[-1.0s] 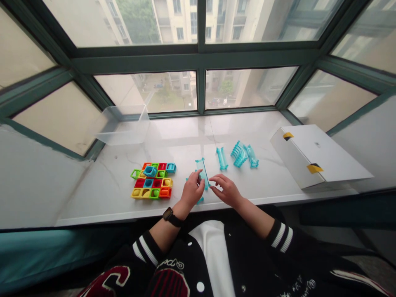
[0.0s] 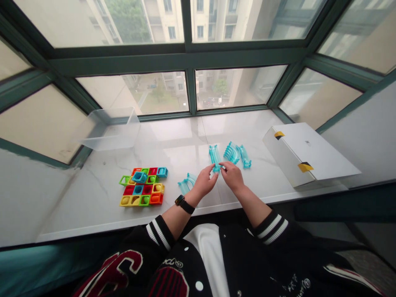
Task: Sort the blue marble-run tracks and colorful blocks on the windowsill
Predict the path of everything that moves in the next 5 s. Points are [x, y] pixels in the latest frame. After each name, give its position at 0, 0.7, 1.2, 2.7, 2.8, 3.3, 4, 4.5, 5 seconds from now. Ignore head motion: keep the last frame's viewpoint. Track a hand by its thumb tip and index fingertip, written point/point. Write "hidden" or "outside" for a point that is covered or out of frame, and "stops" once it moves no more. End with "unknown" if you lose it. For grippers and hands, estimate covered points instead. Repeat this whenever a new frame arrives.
curved translucent blue track: [192, 178] [192, 178] [192, 178] [192, 178] [192, 178] [193, 182] [208, 187] [222, 170] [239, 150]
left hand: [217, 174]/[216, 164] [217, 176]/[215, 165] [217, 177]/[216, 165] [203, 176]/[203, 166] [192, 177]/[193, 169] [186, 198]/[187, 191] [184, 197]/[184, 187] [214, 188]/[218, 178] [235, 169]/[237, 160]
right hand: [222, 168]/[218, 164] [222, 166]/[217, 163] [222, 167]/[217, 164] [226, 178]/[224, 170] [227, 180]/[225, 175] [202, 195]/[196, 190] [220, 194]/[218, 193] [229, 181]/[226, 180] [242, 161]/[239, 159]

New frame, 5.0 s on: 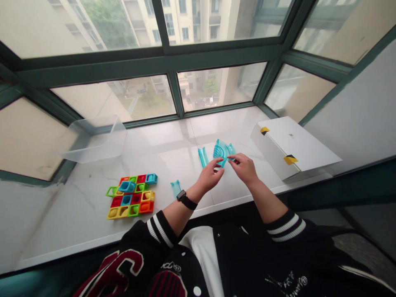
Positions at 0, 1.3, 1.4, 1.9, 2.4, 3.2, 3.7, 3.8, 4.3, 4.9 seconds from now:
straight translucent blue track: [176, 189] [176, 189] [176, 189] [176, 189] [176, 189] [176, 189] [182, 194] [186, 192] [190, 189] [194, 178]
left hand: [223, 169]/[224, 160] [224, 167]/[223, 158] [224, 167]/[223, 158] [223, 168]/[223, 156] [224, 168]/[219, 154] [167, 203]/[166, 197] [186, 202]/[185, 203] [189, 200]/[189, 200] [186, 201]/[189, 200] [190, 196]/[192, 191]
right hand: [230, 161]/[227, 159] [227, 157]/[224, 155] [227, 158]/[224, 155] [227, 160]/[228, 149] [228, 161]/[229, 152] [222, 177]/[220, 176] [204, 198]/[199, 195] [202, 201]/[196, 196] [201, 200]/[198, 200] [203, 190]/[200, 189]

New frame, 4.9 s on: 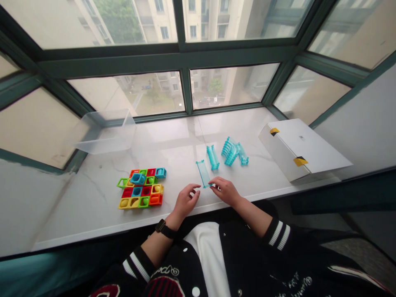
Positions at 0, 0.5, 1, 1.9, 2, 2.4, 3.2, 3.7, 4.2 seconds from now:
straight translucent blue track: [204, 173] [211, 154] stops
left hand: [199, 191]/[201, 187] [212, 177]/[212, 165] [213, 176]/[214, 164] [214, 177]/[214, 165] [214, 177]/[214, 165] [212, 178]/[212, 166] [195, 187]/[199, 186] stops
right hand: [212, 186]/[208, 185] [219, 165]/[215, 162] [219, 162]/[215, 159] [219, 163]/[215, 160] [219, 163]/[215, 160] [221, 170]/[219, 161] [229, 173]/[228, 167] stops

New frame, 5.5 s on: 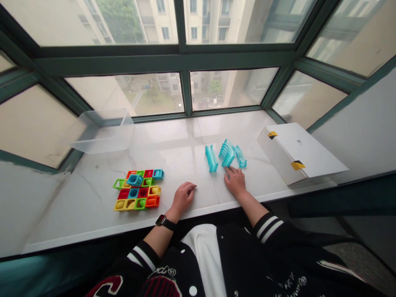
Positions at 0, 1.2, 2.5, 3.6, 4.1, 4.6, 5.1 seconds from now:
cluster of colorful blocks: [139, 191] [144, 189] [180, 192] stops
blue cube block: [134, 180] [137, 180] [177, 183] [210, 183] [200, 191] [200, 191] [217, 183]
orange cube block: [153, 201] [159, 199] [197, 203] stops
left hand: [193, 189]/[197, 188] [149, 188]/[128, 174] [182, 191]/[173, 180] [182, 190]/[180, 180] [199, 199]/[195, 183] [199, 199]/[194, 188] [187, 190]/[188, 183]
right hand: [226, 174]/[225, 167] [229, 181]/[230, 171] [216, 185]/[213, 180] [212, 186]/[210, 176] [202, 198]/[201, 185] [198, 200]/[197, 187] [213, 190]/[215, 176]

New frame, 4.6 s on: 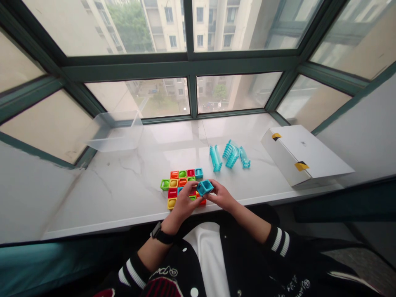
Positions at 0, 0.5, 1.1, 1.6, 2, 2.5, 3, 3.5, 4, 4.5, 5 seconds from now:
cluster of colorful blocks: [186, 189] [186, 189] [186, 189] [186, 189] [186, 189] [186, 189] [186, 189] [186, 189] [186, 189] [176, 189] [176, 190]
blue cube block: [205, 188] [220, 181] [239, 174] stops
orange cube block: [202, 203] [202, 203] [202, 203] [202, 203] [202, 203] [202, 203] [202, 203] [202, 203] [201, 200] [212, 192] [209, 186]
left hand: [203, 196]/[199, 185] [191, 187]/[193, 181] [190, 188]/[192, 183] [190, 188]/[192, 184] [190, 188]/[192, 184] [190, 188]/[192, 184] [190, 188]/[192, 185] [195, 193]/[199, 187] [195, 193]/[199, 190] [187, 191]/[190, 188] [194, 197]/[193, 181]
right hand: [203, 196]/[201, 184] [216, 187]/[219, 175] [236, 179]/[240, 169] [234, 180]/[238, 170] [233, 179]/[238, 170] [234, 179]/[238, 171] [238, 175]/[243, 167] [206, 203]/[202, 199] [205, 204]/[204, 203] [213, 198]/[217, 193] [211, 189]/[212, 183]

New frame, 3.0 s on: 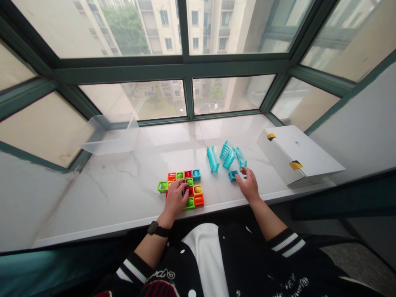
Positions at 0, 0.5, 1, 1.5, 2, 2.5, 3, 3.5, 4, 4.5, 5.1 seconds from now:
cluster of colorful blocks: [184, 191] [184, 191] [184, 191] [174, 190] stops
orange cube block: [199, 200] [199, 200] [199, 201] [210, 193] [207, 186] [200, 190] [204, 191] [233, 185] [240, 190] [242, 189] [245, 175]
left hand: [187, 189]/[190, 186] [193, 194]/[197, 188] [193, 194]/[197, 190] [185, 192]/[188, 189] [192, 198]/[191, 182] [200, 196]/[198, 185] [204, 199]/[198, 182] [185, 189]/[182, 179] stops
right hand: [236, 175]/[240, 167] [204, 203]/[200, 200] [203, 205]/[202, 204] [211, 198]/[215, 194] [209, 190]/[210, 183] [205, 193]/[204, 181] [204, 198]/[203, 181] [233, 190]/[230, 179] [239, 195]/[237, 186] [241, 192]/[239, 183] [245, 178]/[244, 170]

